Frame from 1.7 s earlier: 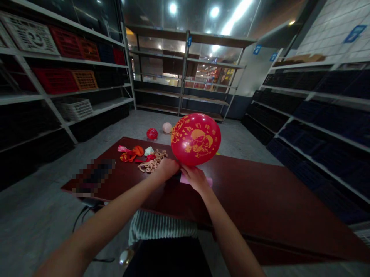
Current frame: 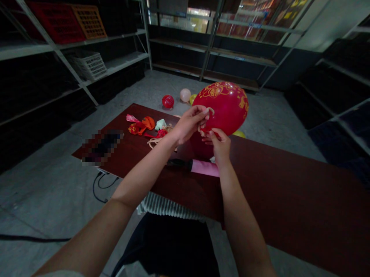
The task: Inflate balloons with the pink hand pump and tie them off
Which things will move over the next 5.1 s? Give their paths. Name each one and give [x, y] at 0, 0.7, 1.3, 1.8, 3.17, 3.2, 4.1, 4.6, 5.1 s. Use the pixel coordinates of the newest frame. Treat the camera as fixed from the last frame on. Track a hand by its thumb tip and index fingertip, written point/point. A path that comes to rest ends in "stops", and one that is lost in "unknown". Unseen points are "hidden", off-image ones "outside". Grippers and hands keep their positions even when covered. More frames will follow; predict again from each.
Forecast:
red balloon with gold print: [222, 109] [221, 107] [219, 108] [220, 109] [247, 110] [243, 110] [230, 104] [225, 107] [220, 106]
beige tie string: [209, 112] [220, 128] [222, 131] [222, 133] [215, 131] [215, 130] [223, 136] [224, 137] [211, 131]
left hand: [209, 110]/[208, 115] [215, 133]/[220, 127] [216, 133]/[221, 130] [215, 137]/[221, 135] [217, 126]/[217, 128] [216, 125]/[216, 127] [217, 136]/[223, 133] [218, 138]/[219, 138] [215, 123]/[211, 125]
right hand: [210, 130]/[209, 129] [211, 132]/[208, 131] [215, 133]/[211, 133] [225, 130]/[213, 127] [213, 134]/[208, 138] [214, 133]/[208, 138] [231, 131]/[223, 144] [232, 128]/[224, 143] [212, 136]/[213, 132]

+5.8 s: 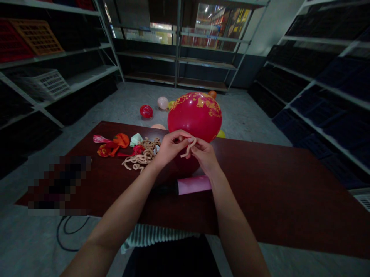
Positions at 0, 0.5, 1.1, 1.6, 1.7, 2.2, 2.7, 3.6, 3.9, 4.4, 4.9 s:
red balloon with gold print: [195, 117] [194, 117] [192, 114] [198, 114] [196, 114] [199, 117] [200, 117] [200, 118] [201, 119] [193, 115] [203, 115]
beige tie string: [190, 146] [192, 144] [197, 142] [198, 141] [196, 142] [192, 140] [190, 140] [192, 138] [194, 140] [198, 138] [187, 138]
left hand: [196, 139]/[193, 140] [191, 137]/[191, 134] [194, 142]/[200, 135] [192, 140]/[192, 139] [190, 139]/[191, 139] [188, 137]/[189, 140] [187, 137]/[188, 140] [190, 136]/[188, 142] [191, 138]/[190, 140] [190, 141]/[198, 138] [185, 131]/[188, 134]
right hand: [189, 145]/[188, 143] [191, 141]/[190, 140] [195, 139]/[194, 138] [197, 140]/[195, 138] [196, 141]/[193, 138] [193, 143]/[189, 139] [191, 143]/[186, 141] [191, 144]/[189, 137] [192, 142]/[190, 138] [193, 140]/[192, 142] [189, 142]/[188, 144]

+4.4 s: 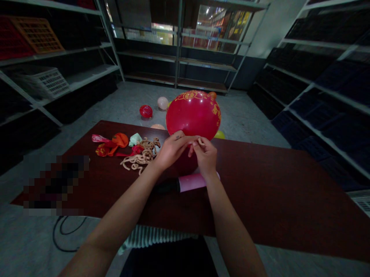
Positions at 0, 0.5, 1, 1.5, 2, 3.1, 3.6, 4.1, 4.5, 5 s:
red balloon with gold print: [193, 115] [203, 116] [216, 119] [207, 121] [206, 117] [205, 119] [201, 123] [204, 121] [204, 120] [200, 120]
beige tie string: [198, 139] [186, 139] [182, 141] [191, 140] [181, 138] [192, 139] [178, 139] [191, 138] [188, 139] [178, 138]
left hand: [189, 142]/[198, 139] [185, 131]/[188, 134] [177, 124]/[179, 131] [189, 137]/[188, 133] [177, 125]/[172, 124] [189, 136]/[192, 136] [174, 128]/[170, 124] [190, 136]/[188, 127] [187, 134]/[193, 132] [176, 125]/[179, 125]
right hand: [193, 141]/[192, 143] [188, 142]/[188, 145] [185, 147]/[183, 149] [192, 143]/[191, 141] [188, 145]/[186, 147] [194, 141]/[192, 141] [184, 145]/[182, 145] [194, 141]/[193, 141] [192, 142]/[190, 143] [184, 145]/[181, 147]

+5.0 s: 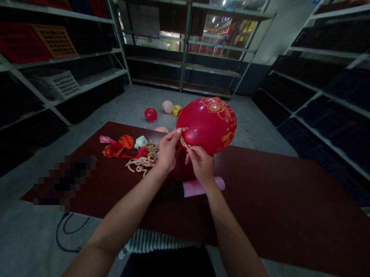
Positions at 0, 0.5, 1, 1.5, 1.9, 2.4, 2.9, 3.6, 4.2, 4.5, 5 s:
red balloon with gold print: [206, 125] [210, 127] [208, 124] [204, 123] [208, 123] [213, 124] [211, 120] [209, 121] [207, 116] [211, 112] [207, 109]
beige tie string: [183, 142] [193, 144] [196, 144] [183, 142] [183, 143] [189, 143] [183, 144] [183, 143] [184, 143] [186, 143] [204, 134]
left hand: [182, 130]/[185, 130] [195, 138]/[193, 137] [197, 143]/[197, 143] [182, 128]/[181, 134] [183, 128]/[179, 133] [190, 134]/[184, 136] [180, 134]/[174, 131] [178, 133]/[171, 131] [178, 131]/[170, 133] [182, 132]/[173, 132] [200, 129]/[196, 127]
right hand: [189, 150]/[186, 152] [197, 147]/[194, 148] [201, 146]/[199, 147] [190, 150]/[186, 152] [190, 150]/[186, 152] [192, 149]/[191, 151] [189, 152]/[188, 157] [191, 151]/[191, 157] [194, 150]/[195, 155] [195, 149]/[195, 156] [204, 146]/[202, 144]

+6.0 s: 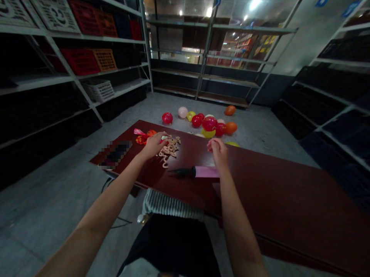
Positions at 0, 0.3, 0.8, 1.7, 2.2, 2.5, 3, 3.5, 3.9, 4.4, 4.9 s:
pink hand pump: [202, 172] [201, 172] [190, 169] [200, 180] [199, 185] [199, 186] [199, 186] [200, 187] [200, 187] [197, 186] [183, 176]
red balloon with blue print: [162, 142] [162, 142] [162, 142] [164, 147] [164, 147] [165, 148] [172, 151] [173, 151] [174, 152] [172, 152] [154, 146]
left hand: [166, 140]/[168, 136] [153, 156]/[156, 151] [152, 147]/[154, 144] [167, 143]/[168, 144] [170, 145]/[172, 144] [170, 146]/[173, 145] [177, 149]/[180, 148] [180, 152]/[183, 151] [182, 155]/[187, 156] [175, 144]/[182, 150] [160, 135]/[164, 148]
right hand: [211, 142]/[209, 144] [198, 169]/[199, 164] [184, 172]/[188, 162] [197, 169]/[190, 168] [195, 174]/[186, 175] [194, 175]/[185, 174] [194, 175]/[185, 175] [195, 175]/[186, 175] [195, 175]/[187, 175] [192, 176]/[187, 177] [185, 186]/[183, 175]

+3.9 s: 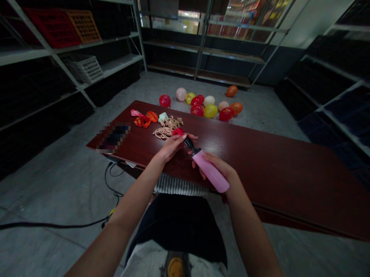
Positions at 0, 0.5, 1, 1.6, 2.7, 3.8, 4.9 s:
pink hand pump: [207, 167] [204, 166] [189, 157] [194, 142] [197, 141] [208, 134] [193, 138]
red balloon with blue print: [178, 132] [175, 133] [156, 126] [128, 104] [153, 113] [167, 91] [118, 87]
left hand: [187, 135]/[192, 136] [179, 124]/[187, 130] [161, 114]/[166, 128] [145, 96]/[149, 108] [166, 108]/[173, 121] [179, 94]/[186, 109] [141, 88]/[145, 100]
right hand: [202, 154]/[192, 156] [199, 156]/[193, 158] [191, 166]/[188, 156] [200, 152]/[200, 140] [200, 150]/[203, 139] [206, 145]/[212, 135] [195, 149]/[200, 139]

